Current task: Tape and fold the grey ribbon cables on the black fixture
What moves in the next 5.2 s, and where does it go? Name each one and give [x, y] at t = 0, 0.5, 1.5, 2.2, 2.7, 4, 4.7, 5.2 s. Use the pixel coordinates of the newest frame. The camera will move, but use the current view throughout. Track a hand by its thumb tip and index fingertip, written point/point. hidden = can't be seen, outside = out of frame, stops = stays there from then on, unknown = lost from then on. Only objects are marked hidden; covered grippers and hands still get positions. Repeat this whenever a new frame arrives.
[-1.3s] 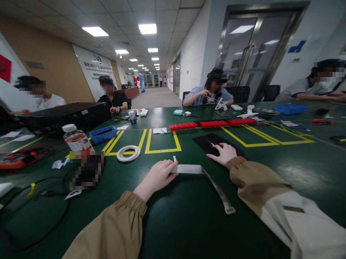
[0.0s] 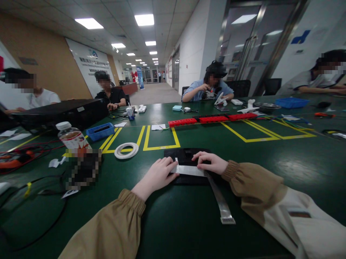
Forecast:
grey ribbon cable: [196, 171] [195, 171] [197, 172] [197, 170] [196, 170] [192, 165] [215, 147] hidden
flat black fixture plate: [189, 165] [189, 165] [189, 165] [189, 165] [191, 164] [195, 159] [223, 146] hidden
left hand: [179, 174]/[179, 164] [186, 175]/[179, 158] [187, 186]/[181, 170] [186, 182]/[186, 163] [189, 183]/[183, 158] [184, 174]/[183, 172] [177, 169]/[181, 165] [177, 170]/[180, 165]
right hand: [197, 166]/[200, 169] [196, 166]/[200, 168] [197, 167]/[189, 159] [192, 180]/[186, 158] [191, 184]/[186, 158] [189, 176]/[189, 154] [212, 153]/[221, 143] unknown

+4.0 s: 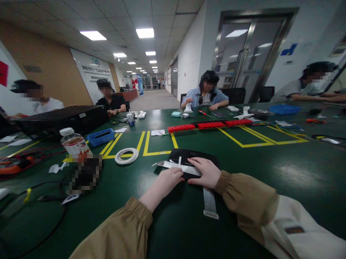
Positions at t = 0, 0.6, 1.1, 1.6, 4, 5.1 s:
grey ribbon cable: [191, 170] [213, 152] hidden hidden hidden hidden
flat black fixture plate: [194, 164] [220, 151] hidden hidden hidden [271, 160]
left hand: [183, 179]/[183, 177] [177, 174]/[180, 170] stops
right hand: [188, 181]/[188, 159] [210, 158]/[218, 148] unknown

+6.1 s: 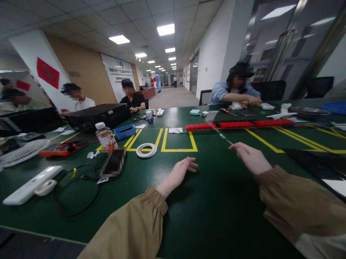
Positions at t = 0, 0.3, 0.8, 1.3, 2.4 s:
grey ribbon cable: [227, 140] [206, 168] [209, 166] [212, 167] [197, 158]
left hand: [189, 158]/[196, 160] [181, 152]/[190, 160] [166, 147]/[180, 150] [185, 161]/[185, 159] [172, 152]/[172, 151]
right hand: [228, 150]/[226, 153] [210, 171]/[208, 167] [211, 167]/[218, 170] [213, 167]/[217, 168] [217, 169]/[208, 161]

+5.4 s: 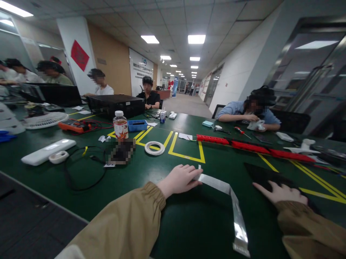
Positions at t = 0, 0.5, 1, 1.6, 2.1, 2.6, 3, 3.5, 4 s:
grey ribbon cable: [221, 186] [223, 190] [220, 191] [222, 194] [224, 197] [221, 200] [224, 201] [225, 199] [221, 190]
flat black fixture plate: [276, 184] [219, 183] [215, 193] [217, 194] [217, 194] [217, 194] [217, 194] [216, 192] [216, 185]
left hand: [202, 183]/[203, 172] [201, 185]/[205, 171] [202, 186]/[205, 173] [204, 192]/[204, 179] [207, 199]/[206, 184] [213, 219]/[208, 182] [214, 218]/[208, 181] [212, 217]/[205, 189] [204, 198]/[207, 195]
right hand: [256, 181]/[272, 183] [225, 205]/[217, 176] [229, 184]/[219, 185] [225, 192]/[216, 190] [226, 194]/[219, 193] [222, 198]/[216, 186] [219, 213]/[213, 183] [218, 210]/[213, 182] [217, 206]/[215, 178]

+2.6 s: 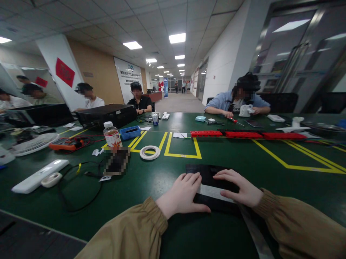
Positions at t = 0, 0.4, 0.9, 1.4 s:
grey ribbon cable: [218, 194] [222, 193] [222, 191] [218, 184]
flat black fixture plate: [212, 188] [212, 188] [213, 186] [212, 179]
left hand: [212, 215]/[204, 178] [214, 213]/[204, 177] [212, 213]/[203, 185] [202, 195]/[206, 191]
right hand: [219, 191]/[213, 180] [218, 207]/[209, 177] [218, 204]/[210, 177] [217, 200]/[211, 172]

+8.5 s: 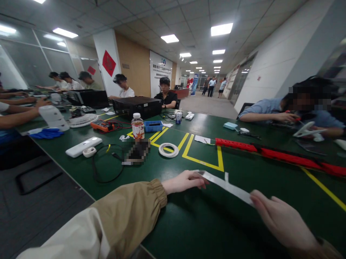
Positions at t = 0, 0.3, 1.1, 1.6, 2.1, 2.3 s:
grey ribbon cable: [241, 194] [233, 194] [246, 187] [242, 192] [246, 192] [247, 193]
left hand: [206, 181]/[209, 186] [197, 166]/[200, 181] [201, 164]/[203, 173] [199, 164]/[197, 172] [186, 153]/[197, 162] [192, 156]/[206, 176]
right hand: [247, 200]/[247, 204] [243, 200]/[240, 191] [259, 188]/[256, 185] [253, 189]/[249, 205] [257, 189]/[254, 205] [257, 189]/[254, 203]

